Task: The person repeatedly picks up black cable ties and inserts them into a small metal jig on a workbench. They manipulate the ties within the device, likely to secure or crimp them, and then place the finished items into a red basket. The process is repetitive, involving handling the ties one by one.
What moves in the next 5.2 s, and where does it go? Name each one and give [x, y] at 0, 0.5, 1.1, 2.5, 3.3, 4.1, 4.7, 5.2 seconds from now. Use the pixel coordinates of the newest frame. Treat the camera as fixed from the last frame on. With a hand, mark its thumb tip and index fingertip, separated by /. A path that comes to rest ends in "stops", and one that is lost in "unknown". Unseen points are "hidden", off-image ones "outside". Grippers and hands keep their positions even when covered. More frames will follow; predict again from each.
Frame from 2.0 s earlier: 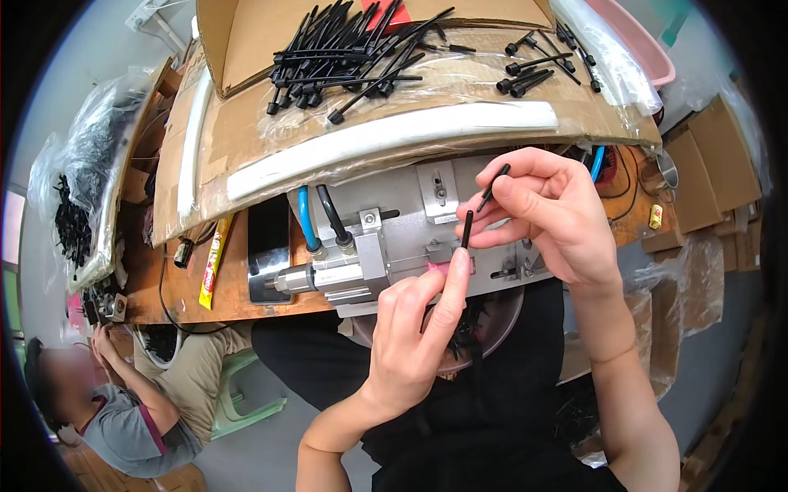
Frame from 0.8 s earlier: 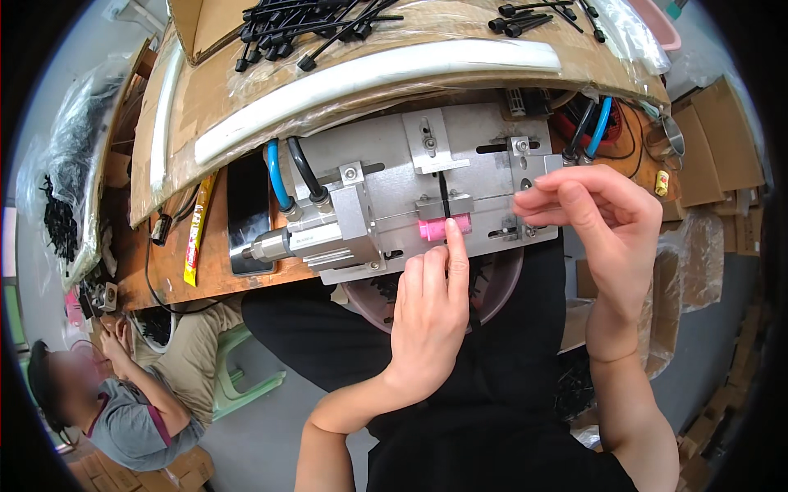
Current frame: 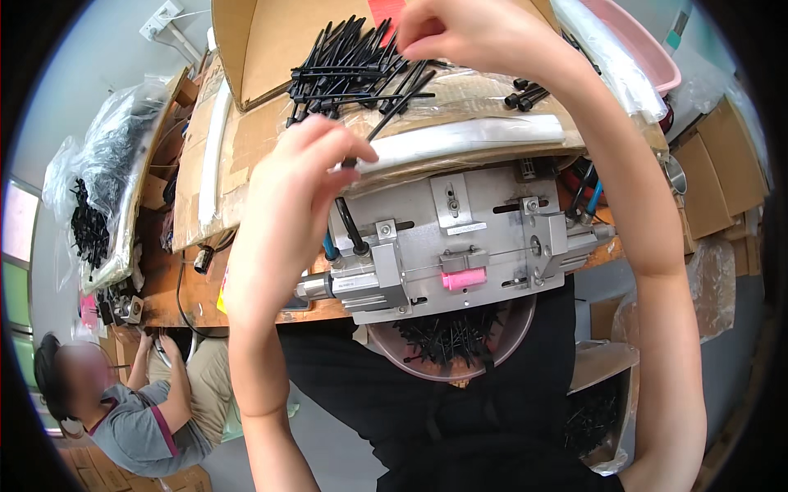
black plastic tie: [388, 117] [445, 264] [460, 259] hidden hidden hidden hidden hidden
black plastic tie: [404, 49] [438, 81] [535, 289] hidden hidden hidden hidden hidden
black plastic tie: hidden hidden hidden [336, 146] [479, 267] [465, 259] [463, 278] hidden
short black tip: [474, 68] [474, 68] hidden [475, 60] [484, 241] [462, 238] [464, 254] hidden
left hand: [347, 180]/[366, 155] [453, 341]/[453, 286] [461, 327]/[459, 274] [319, 182]/[330, 152] [452, 333]/[475, 291] [463, 327]/[470, 273] [442, 288]/[449, 211] [385, 101]/[377, 82]
right hand: [409, 55]/[407, 50] [392, 13]/[400, 13] [520, 302]/[528, 266] [476, 67]/[475, 54] [484, 227]/[491, 228] [533, 237]/[526, 227] [509, 171]/[510, 156] [462, 88]/[448, 80]

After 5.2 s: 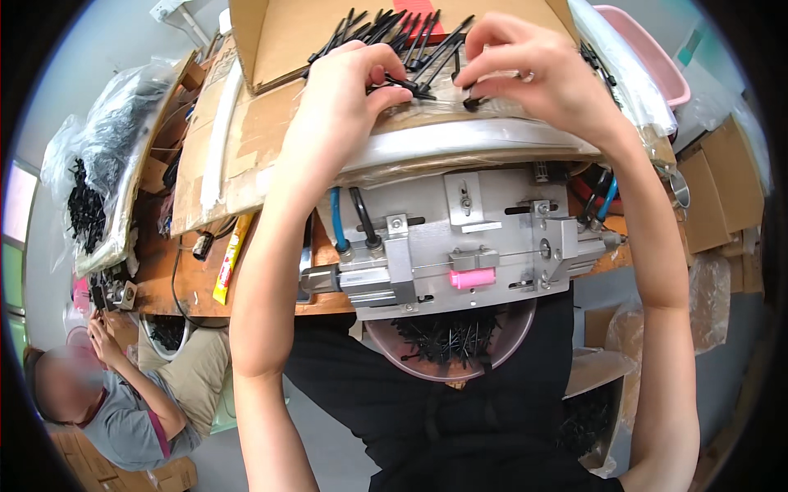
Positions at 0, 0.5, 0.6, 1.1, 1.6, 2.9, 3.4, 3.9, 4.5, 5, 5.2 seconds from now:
black plastic tie: [396, 82] [396, 120] [375, 110] [317, 128] [476, 255] hidden hidden hidden hidden hidden hidden
black plastic tie: hidden hidden hidden [461, 37] [666, 114] hidden hidden hidden hidden hidden hidden
black plastic tie: hidden hidden hidden hidden hidden [341, 87] [460, 259] [464, 257] hidden hidden hidden
black plastic tie: hidden hidden hidden hidden hidden [410, 66] [645, 94] [609, 244] [475, 259] hidden hidden
black plastic tie: hidden hidden hidden hidden hidden hidden hidden hidden hidden [376, 98] [373, 143]
black plastic tie: hidden hidden hidden hidden hidden hidden [489, 117] [489, 117] [489, 117] [441, 103] [480, 109]
left hand: [400, 94]/[394, 74] [413, 135]/[403, 115] [402, 125]/[390, 104] [368, 215]/[353, 193] [472, 322]/[482, 271] [322, 104]/[336, 85] [466, 333]/[466, 283] [474, 319]/[469, 274] [447, 324]/[454, 268] [373, 109]/[382, 84] [396, 265]/[389, 192]
right hand: [482, 86]/[469, 77] [546, 84]/[545, 75] [555, 71]/[556, 60] [466, 40]/[448, 30] [693, 150]/[659, 113] [419, 85]/[415, 78] [672, 87]/[626, 59] [582, 279]/[595, 242] [480, 329]/[480, 278] [468, 89]/[470, 87] [486, 58]/[489, 47]

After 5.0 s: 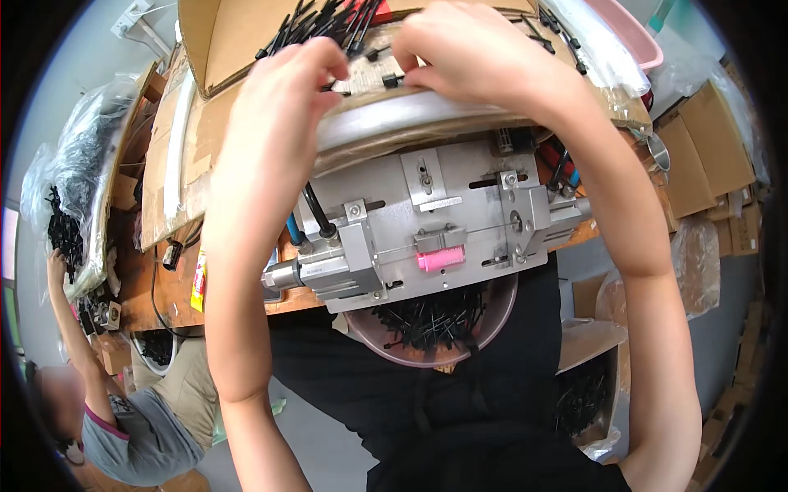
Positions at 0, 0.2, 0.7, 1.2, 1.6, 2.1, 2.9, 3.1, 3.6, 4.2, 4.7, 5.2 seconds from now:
black plastic tie: [330, 81] [326, 125] [450, 230] hidden hidden hidden hidden hidden hidden hidden hidden hidden
black plastic tie: [399, 80] [436, 80] [621, 121] [449, 244] [450, 264] hidden hidden hidden hidden hidden hidden hidden
black plastic tie: [429, 66] [429, 66] [429, 66] [429, 66] [434, 62] [415, 201] [452, 249] hidden hidden hidden hidden hidden
short black tip: hidden hidden hidden hidden hidden hidden [560, 124] [550, 143] [513, 189] [516, 257] [444, 212] [451, 246]
black plastic tie: [334, 96] [334, 96] [334, 96] [334, 96] [334, 96] [334, 96] [334, 96] [323, 87] [465, 229] [489, 317] [447, 233] [452, 272]
left hand: [329, 92]/[335, 66] [362, 247]/[343, 172] [453, 297]/[456, 249] [426, 329]/[422, 275] [395, 115]/[420, 82] [413, 292]/[426, 237] [329, 182]/[352, 131] [281, 98]/[290, 79] [448, 299]/[462, 251] [481, 393]/[476, 327] [442, 297]/[445, 244] [254, 105]/[264, 84]
right hand: [426, 64]/[430, 62] [438, 28]/[442, 18] [598, 193]/[612, 164] [457, 301]/[452, 253] [500, 225]/[495, 195] [481, 45]/[471, 37] [563, 129]/[561, 105] [545, 151]/[547, 126] [520, 181]/[501, 172] [511, 269]/[499, 260] [521, 213]/[506, 207] [304, 103]/[307, 84]

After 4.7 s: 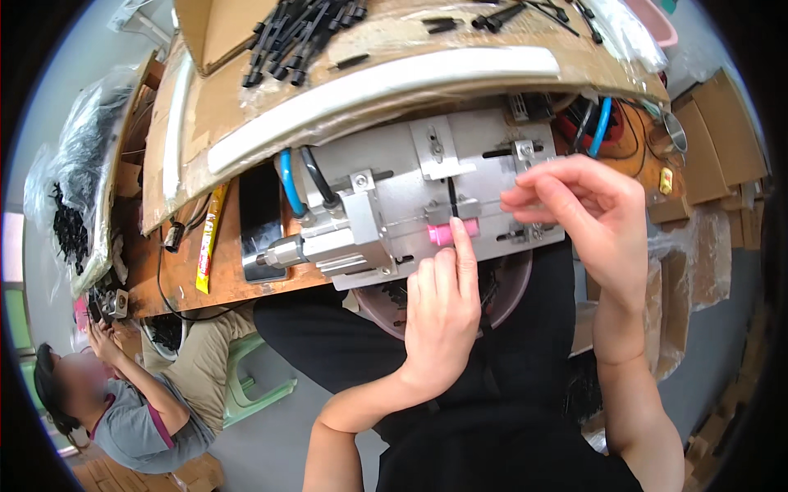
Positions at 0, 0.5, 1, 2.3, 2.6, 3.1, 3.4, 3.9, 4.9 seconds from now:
short black tip: [451, 186] [458, 221] hidden hidden hidden hidden hidden hidden hidden
black plastic tie: [454, 208] [461, 249] hidden hidden hidden hidden hidden hidden hidden
black plastic tie: hidden hidden [315, 13] [452, 239] hidden hidden hidden hidden hidden
black plastic tie: hidden hidden [397, 8] [463, 220] [458, 213] hidden hidden hidden hidden
black plastic tie: hidden hidden hidden hidden hidden [320, 58] [423, 194] [438, 215] [461, 212]
short black tip: hidden hidden hidden hidden hidden hidden hidden [499, 21] [479, 159]
left hand: [450, 277]/[453, 220] [242, 83]/[252, 61] [319, 28]/[323, 6] [439, 315]/[440, 251] [404, 276]/[402, 208] [320, 73]/[323, 47] [412, 266]/[422, 205] [443, 275]/[462, 246] [443, 288]/[461, 233]
right hand: [534, 184]/[518, 178] [294, 75]/[296, 56] [421, 15]/[406, 7] [480, 290]/[476, 247] [476, 282]/[463, 235] [380, 45]/[385, 33] outside [502, 36]/[496, 20] [489, 164]/[475, 150]

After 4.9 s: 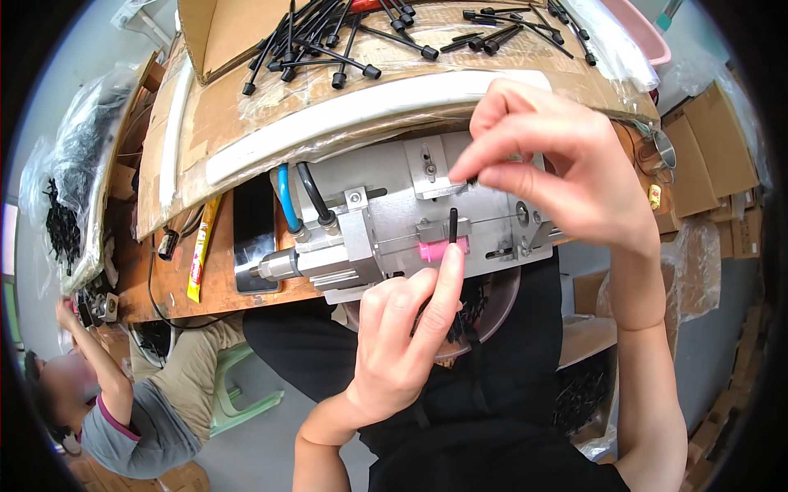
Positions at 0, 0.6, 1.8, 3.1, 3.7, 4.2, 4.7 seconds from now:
black plastic tie: [453, 230] [489, 346] hidden hidden hidden hidden hidden
short black tip: [473, 180] [516, 300] hidden hidden hidden hidden hidden
black plastic tie: [341, 58] [341, 58] [367, 79] [448, 250] hidden hidden hidden
black plastic tie: [400, 41] [400, 41] [389, 12] [454, 239] hidden hidden hidden
black plastic tie: hidden hidden hidden hidden hidden [383, 2] [434, 225]
black plastic tie: hidden hidden hidden hidden hidden outside [594, 74]
left hand: [434, 303]/[453, 251] [487, 409]/[492, 328] [387, 85]/[370, 69] [416, 330]/[420, 267] [360, 44]/[371, 20] [395, 14]/[382, 2] [452, 300]/[448, 249]
right hand: [483, 184]/[469, 171] [527, 297]/[510, 268] [439, 18]/[418, 11] [465, 305]/[465, 258] [455, 28]/[461, 22] outside [631, 104]/[593, 81]

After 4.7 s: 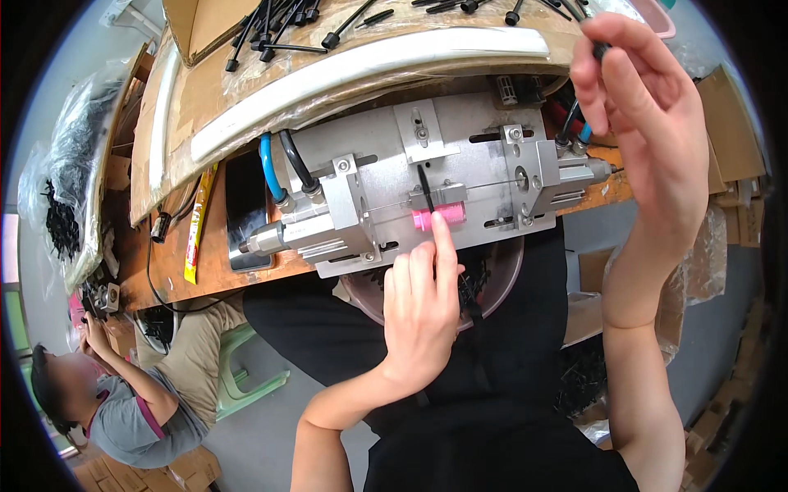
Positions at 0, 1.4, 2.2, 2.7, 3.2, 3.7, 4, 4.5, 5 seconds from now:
black plastic tie: hidden hidden [343, 18] [319, 35] [442, 188] [443, 241] hidden hidden hidden
black plastic tie: hidden outside hidden hidden [609, 27] [444, 205] [444, 194] hidden hidden
black plastic tie: hidden hidden hidden [208, 84] [208, 84] [208, 84] [208, 84] [212, 62] [428, 194]
left hand: [449, 273]/[441, 218] [290, 39]/[298, 22] [323, 56]/[325, 48] [336, 101]/[319, 10] [442, 268]/[448, 210] [429, 300]/[432, 233] [369, 240]/[351, 166] [238, 55]/[228, 61] [429, 281]/[436, 220]
right hand: [626, 55]/[584, 34] outside outside unknown

